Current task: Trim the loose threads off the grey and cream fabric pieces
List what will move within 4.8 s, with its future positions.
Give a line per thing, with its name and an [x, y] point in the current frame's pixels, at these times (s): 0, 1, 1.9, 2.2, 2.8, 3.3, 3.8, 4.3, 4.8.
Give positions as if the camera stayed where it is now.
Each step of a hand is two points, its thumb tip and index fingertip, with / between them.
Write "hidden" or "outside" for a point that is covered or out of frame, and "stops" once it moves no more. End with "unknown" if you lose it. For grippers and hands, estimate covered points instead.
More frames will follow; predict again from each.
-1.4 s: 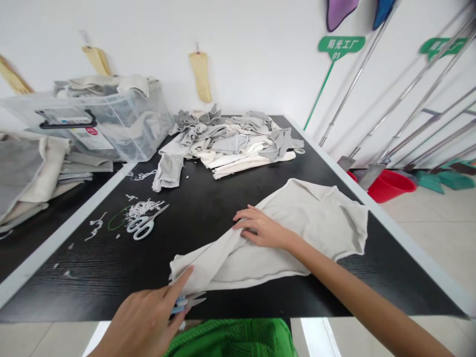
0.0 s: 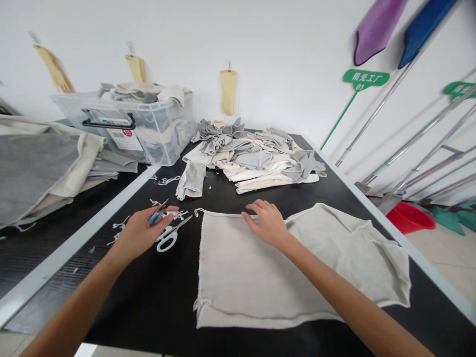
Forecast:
light grey ribbed fabric piece: [286, 273] [270, 265] [274, 265] stops
blue thread snips: [158, 213] [192, 211] [195, 209] stops
white thread end: [198, 211] [197, 199] stops
left hand: [174, 215]/[175, 210] [189, 211]/[196, 219] [201, 206]/[202, 210] [203, 204]/[206, 205] [202, 204]/[204, 213] [203, 204]/[207, 207] stops
right hand: [244, 213]/[245, 209] [200, 200]/[203, 201] stops

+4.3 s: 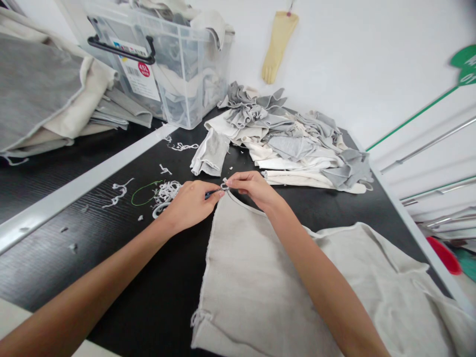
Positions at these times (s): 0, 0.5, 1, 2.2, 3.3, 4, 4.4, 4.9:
blue thread snips: [215, 192] [214, 192] [214, 192] [214, 193] [175, 240] [158, 277] [159, 280] [156, 277]
white thread end: [225, 181] [224, 182] [224, 183] [223, 184] [228, 171] hidden hidden hidden
left hand: [224, 191]/[226, 197] [223, 191]/[224, 194] [223, 191]/[223, 194] [223, 194]/[221, 198] [184, 241]/[188, 230] [160, 282]/[173, 264] [165, 285]/[175, 265] [167, 282]/[168, 261]
right hand: [226, 184]/[226, 185] [226, 184]/[227, 186] [226, 184]/[227, 185] [224, 184]/[226, 187] [228, 171]/[230, 174] [185, 175]/[169, 178] [216, 169]/[215, 174] [243, 351]/[238, 330]

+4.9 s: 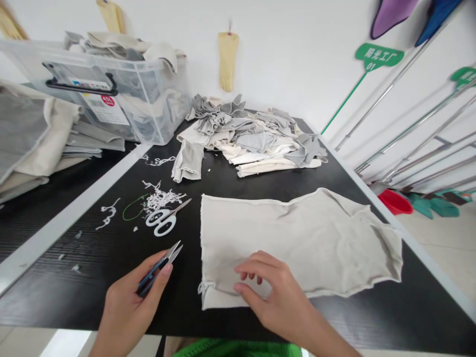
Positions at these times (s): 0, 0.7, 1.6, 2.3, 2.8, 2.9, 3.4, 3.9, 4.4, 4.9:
blue thread snips: [161, 267] [161, 270] [212, 287] [215, 292] [217, 287] [217, 286] [232, 282] [233, 280] stops
white thread end: [205, 288] [216, 283] [240, 282] [246, 280] [249, 279] stops
left hand: [170, 266]/[168, 254] [170, 271]/[170, 256] [208, 298]/[222, 269] [210, 307]/[222, 283] [211, 304]/[223, 278] [210, 302]/[221, 278] [218, 299]/[232, 279] [217, 297]/[230, 281] [217, 294]/[228, 274] [217, 294]/[229, 278]
right hand: [236, 287]/[231, 276] [215, 282]/[210, 288] [240, 285]/[231, 282] [242, 280]/[235, 279] [245, 280]/[240, 278] [244, 280]/[240, 278] [244, 282]/[238, 275] [244, 281]/[238, 280] stops

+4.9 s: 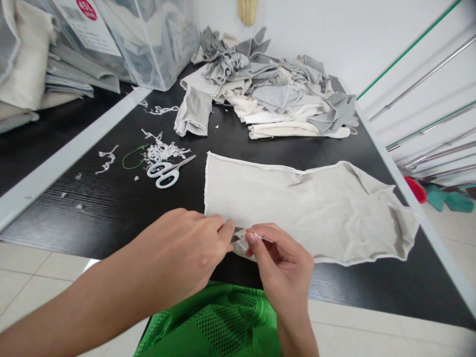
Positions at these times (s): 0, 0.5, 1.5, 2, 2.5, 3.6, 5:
blue thread snips: [236, 234] [237, 236] [238, 236] [243, 236] [171, 224] [157, 222] hidden
white thread end: [257, 236] [258, 237] [262, 241] [262, 239] [262, 229] [178, 131] hidden
left hand: [220, 247]/[233, 234] [218, 247]/[235, 235] [211, 250]/[228, 243] [219, 249]/[234, 238] [173, 228]/[186, 210] [155, 229]/[170, 214] unknown
right hand: [249, 236]/[246, 238] [251, 237]/[248, 238] [256, 240]/[254, 238] [255, 239]/[253, 237] [269, 220]/[265, 228] [174, 123]/[173, 126] [458, 230]/[451, 222]

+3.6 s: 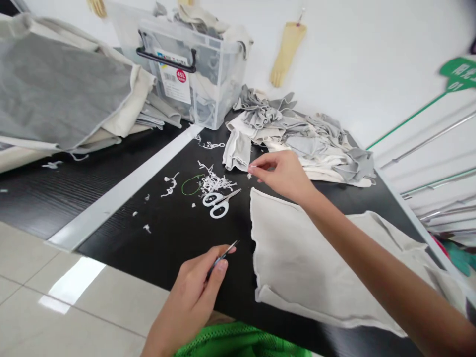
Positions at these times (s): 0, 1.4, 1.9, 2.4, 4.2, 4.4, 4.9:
light grey ribbed fabric piece: [327, 263] [327, 263] [307, 251] [317, 247] [317, 245] [321, 250] [333, 255]
blue thread snips: [223, 256] hidden hidden [378, 294] hidden hidden outside
right hand: [249, 170]/[246, 171] outside [466, 295]/[460, 277] outside outside outside outside

